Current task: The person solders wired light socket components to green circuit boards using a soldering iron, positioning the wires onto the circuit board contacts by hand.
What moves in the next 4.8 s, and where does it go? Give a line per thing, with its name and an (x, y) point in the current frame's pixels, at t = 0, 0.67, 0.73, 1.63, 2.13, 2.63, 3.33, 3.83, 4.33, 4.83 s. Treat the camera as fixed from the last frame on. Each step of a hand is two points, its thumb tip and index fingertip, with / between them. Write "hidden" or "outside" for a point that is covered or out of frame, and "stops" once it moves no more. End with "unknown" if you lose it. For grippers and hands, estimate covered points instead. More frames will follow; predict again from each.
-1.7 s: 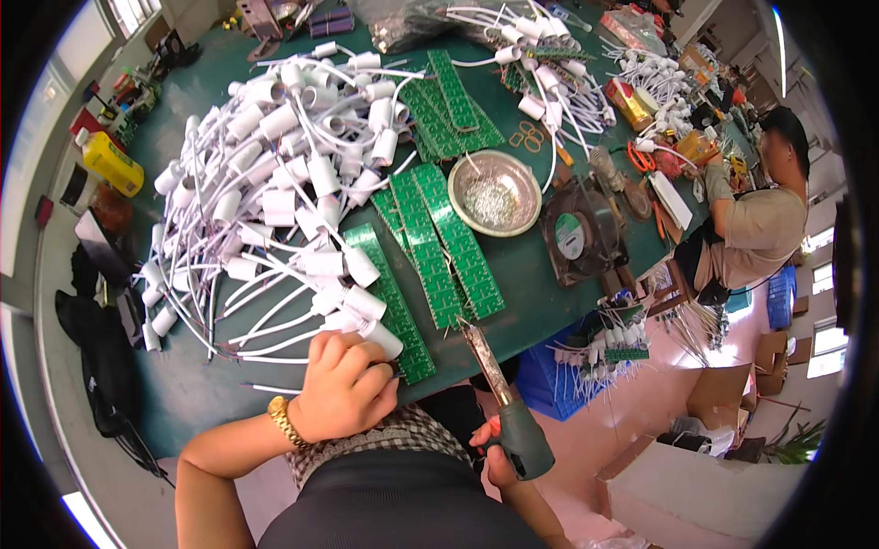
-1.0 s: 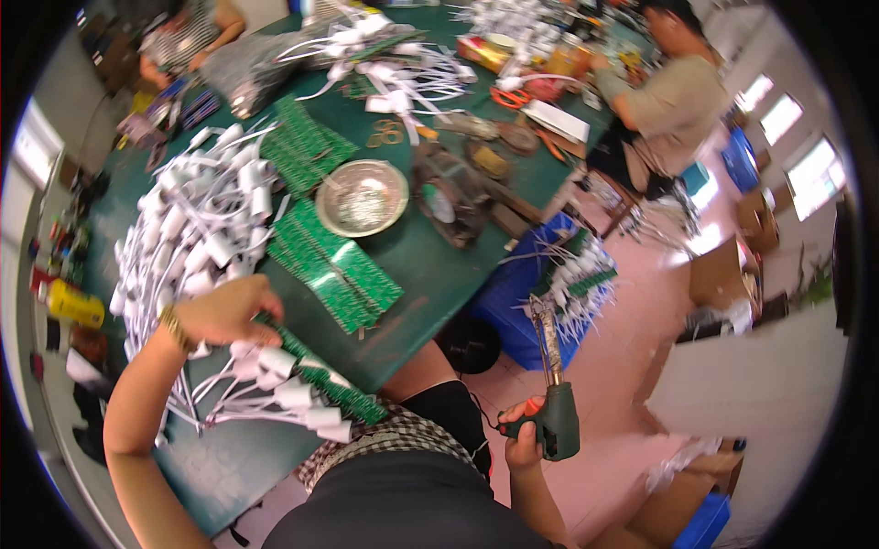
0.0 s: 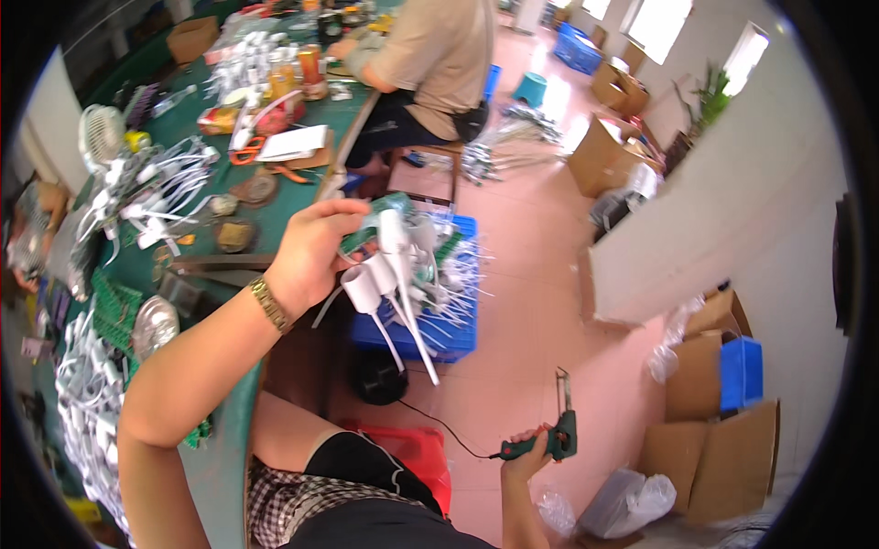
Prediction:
green soldering gun: (563, 432) (506, 408) (488, 405) (256, 419) (261, 416) (257, 407) (258, 401) (255, 396) (252, 398) (249, 407)
green circuit board with white sockets attached: (385, 240) (135, 171) (123, 178) (118, 183) stops
green circuit board strip: (167, 411) (167, 411) (167, 411) (180, 422) (192, 434) (179, 434) (176, 426) (171, 442) (211, 490) (210, 491)
green circuit board strip: hidden hidden hidden (164, 421) (172, 432) (172, 441) (172, 441) (185, 424) (196, 422) (196, 422)
left hand: (358, 215)/(367, 207) (110, 186)/(114, 177) (122, 211)/(122, 196) (236, 458)/(202, 407) (251, 484)/(211, 422) (141, 431)/(133, 411) (187, 452)/(178, 431) (186, 453)/(180, 434) (225, 517)/(224, 499) (223, 511)/(227, 490)
right hand: (546, 430)/(546, 427) (474, 408)/(469, 405) (462, 407)/(457, 406) (257, 455)/(249, 425) (265, 451)/(254, 425) (261, 444)/(249, 419) (260, 443)/(250, 418) (257, 435)/(247, 411) (257, 440)/(248, 416) (256, 447)/(247, 422)

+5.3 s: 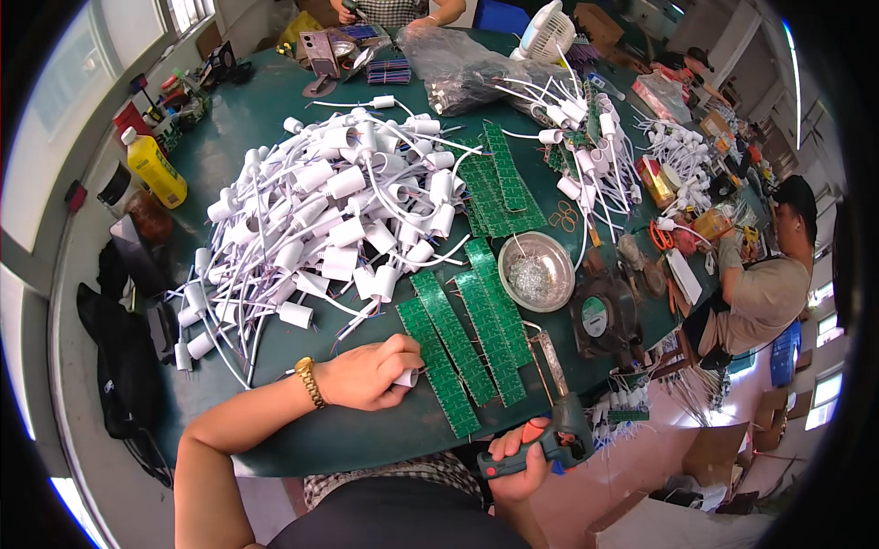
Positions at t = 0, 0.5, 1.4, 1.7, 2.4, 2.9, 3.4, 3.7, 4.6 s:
green soldering gun: (570, 421) (563, 412) (506, 409) (507, 411) stops
white wired light socket: (405, 376) (372, 325) (371, 333) (368, 336) (368, 342) (368, 345) stops
left hand: (409, 386)/(427, 368) (378, 341)/(386, 324) (374, 320)/(373, 317) (371, 320)/(371, 317) (374, 321)/(374, 322) (376, 316)/(381, 324) (376, 314)/(383, 322) (377, 319)/(382, 327) (385, 331)/(384, 336)
right hand: (536, 445)/(537, 418) (530, 438)/(530, 410) (474, 438)/(467, 406) (475, 443)/(468, 404) (472, 444)/(463, 417) (480, 449)/(473, 412) (482, 445)/(475, 418) (479, 445)/(474, 432) (476, 432)/(476, 417)

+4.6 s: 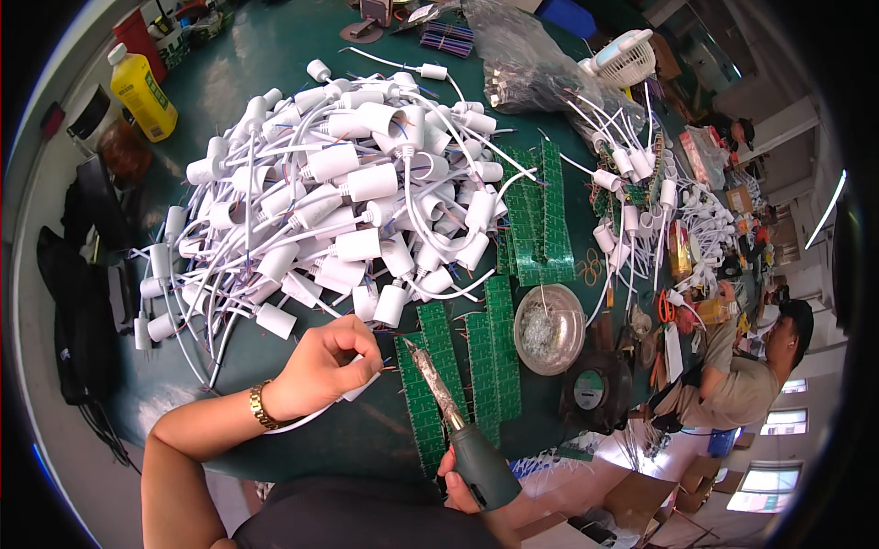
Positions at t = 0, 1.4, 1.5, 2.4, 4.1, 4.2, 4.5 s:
green soldering gun: (479, 461) (465, 452) (465, 452) (500, 448) (468, 445) (468, 445) (499, 444)
white wired light socket: (360, 383) (369, 357) (368, 358) (370, 354) (373, 351) stops
left hand: (377, 368)/(375, 370) (377, 352)/(380, 342) (377, 352)/(379, 342) (378, 351)/(381, 341) (379, 346)/(379, 339) stops
right hand: (443, 467)/(446, 452) (429, 469)/(435, 453) (429, 469)/(433, 459) (458, 471)/(466, 443) (436, 474)/(440, 459) (435, 474)/(441, 459) (466, 476)/(462, 437)

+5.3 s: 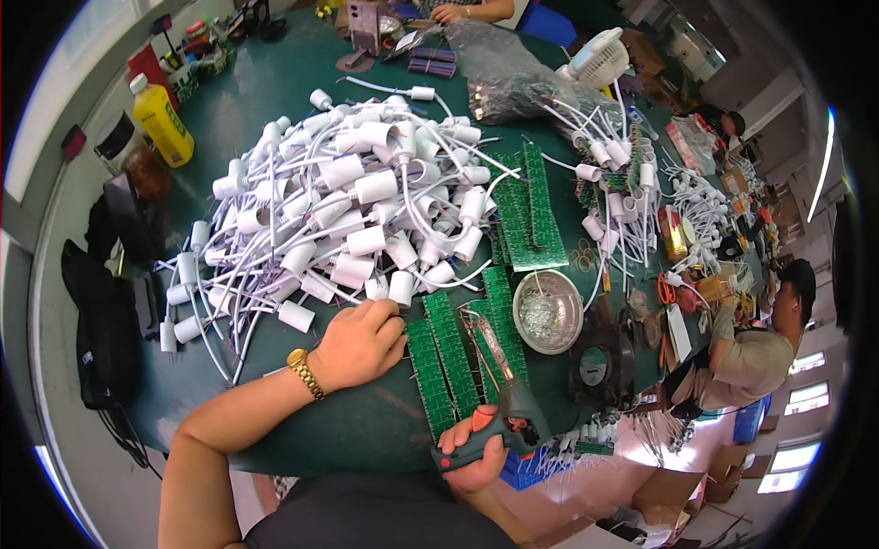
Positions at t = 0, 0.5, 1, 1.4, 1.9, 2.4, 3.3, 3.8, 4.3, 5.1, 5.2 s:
green soldering gun: (519, 409) (516, 421) (519, 428) (519, 430) (520, 432) (502, 448) (482, 456) (479, 456) (473, 456) (487, 443) (486, 444)
white wired light socket: hidden hidden (351, 387) (349, 385) (362, 384) (373, 374) (393, 354) stops
left hand: (395, 337)/(398, 327) (388, 258)/(410, 230) (338, 400)/(356, 407) (357, 392)/(355, 362) (358, 386)/(368, 371) (386, 352)/(394, 345) (388, 357)/(396, 345) (390, 350)/(394, 342) stops
right hand: (501, 439)/(482, 407) (483, 450)/(481, 412) (488, 455)/(487, 413) unknown

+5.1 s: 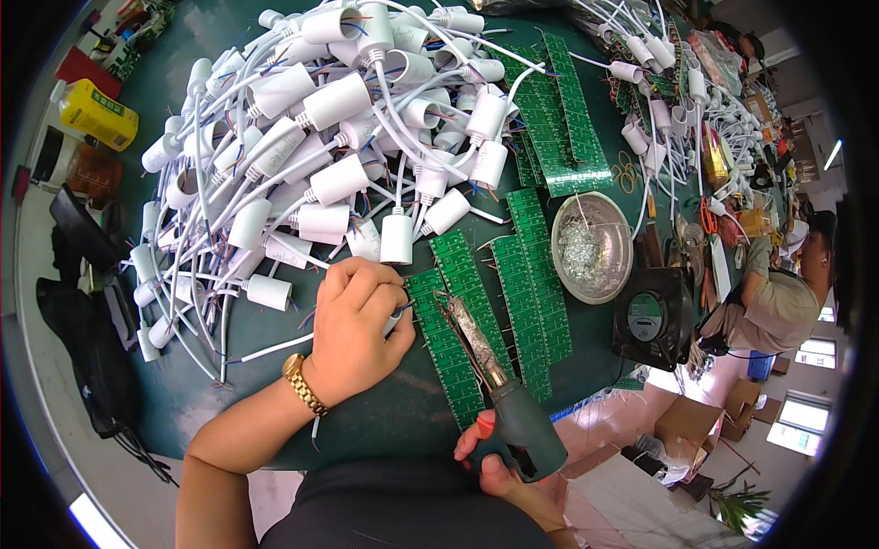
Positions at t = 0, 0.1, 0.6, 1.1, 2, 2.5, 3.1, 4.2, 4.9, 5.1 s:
green soldering gun: (523, 424) (522, 426) (510, 433) (499, 433) (519, 436) (539, 415) (542, 415) (527, 425) (511, 440) (510, 438)
left hand: (397, 311)/(398, 305) (398, 314)/(398, 307) (396, 315)/(401, 307) (395, 314)/(399, 306) (392, 311)/(397, 303) (322, 299)/(369, 278) (296, 204)/(324, 165) (398, 329)/(405, 327) (401, 327)/(404, 334) (400, 328)/(403, 334)
right hand: (485, 464)/(482, 411) (481, 466)/(480, 414) (460, 470)/(469, 435) (457, 463)/(462, 443) (477, 471)/(482, 418) (506, 458)/(502, 404) (511, 457)/(500, 401) (494, 468)/(484, 413) (472, 487)/(476, 443) (473, 483)/(472, 440)

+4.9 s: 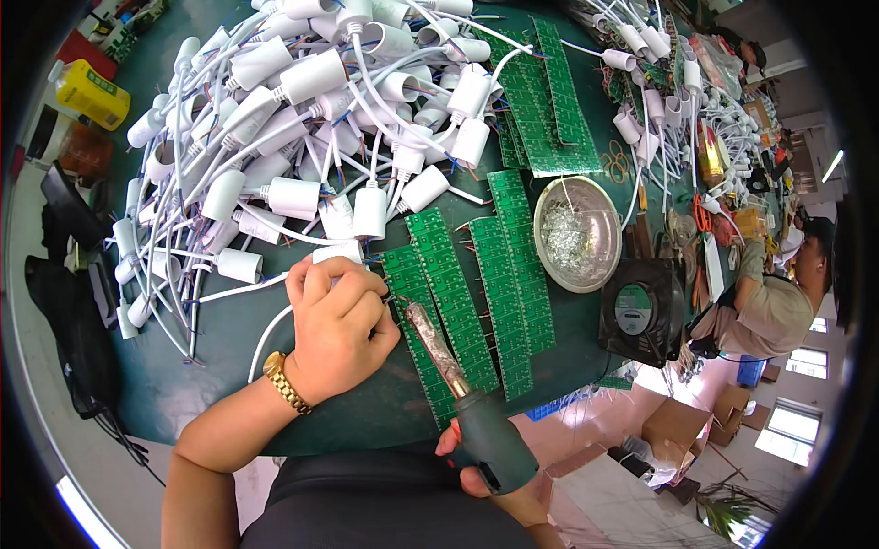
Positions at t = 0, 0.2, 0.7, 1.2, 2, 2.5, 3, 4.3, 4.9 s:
green soldering gun: (489, 434) (489, 432) (490, 431) (536, 442) (507, 428) (493, 439) stops
white wired light socket: hidden hidden hidden hidden hidden hidden hidden (353, 109) (369, 373)
left hand: (375, 309)/(376, 315) (375, 309)/(376, 316) (375, 309)/(377, 314) (376, 307)/(377, 315) (377, 308)/(381, 307) (379, 308)/(384, 306) (379, 306)/(384, 306) (345, 129)/(353, 75) (383, 387)/(378, 355)
right hand: (447, 482)/(453, 435) (447, 477)/(449, 432) (449, 478)/(450, 432) (501, 489)/(487, 423) (478, 473)/(466, 413) (453, 484)/(449, 432) (447, 476)/(453, 431) (468, 472)/(460, 433) (468, 480)/(460, 414)

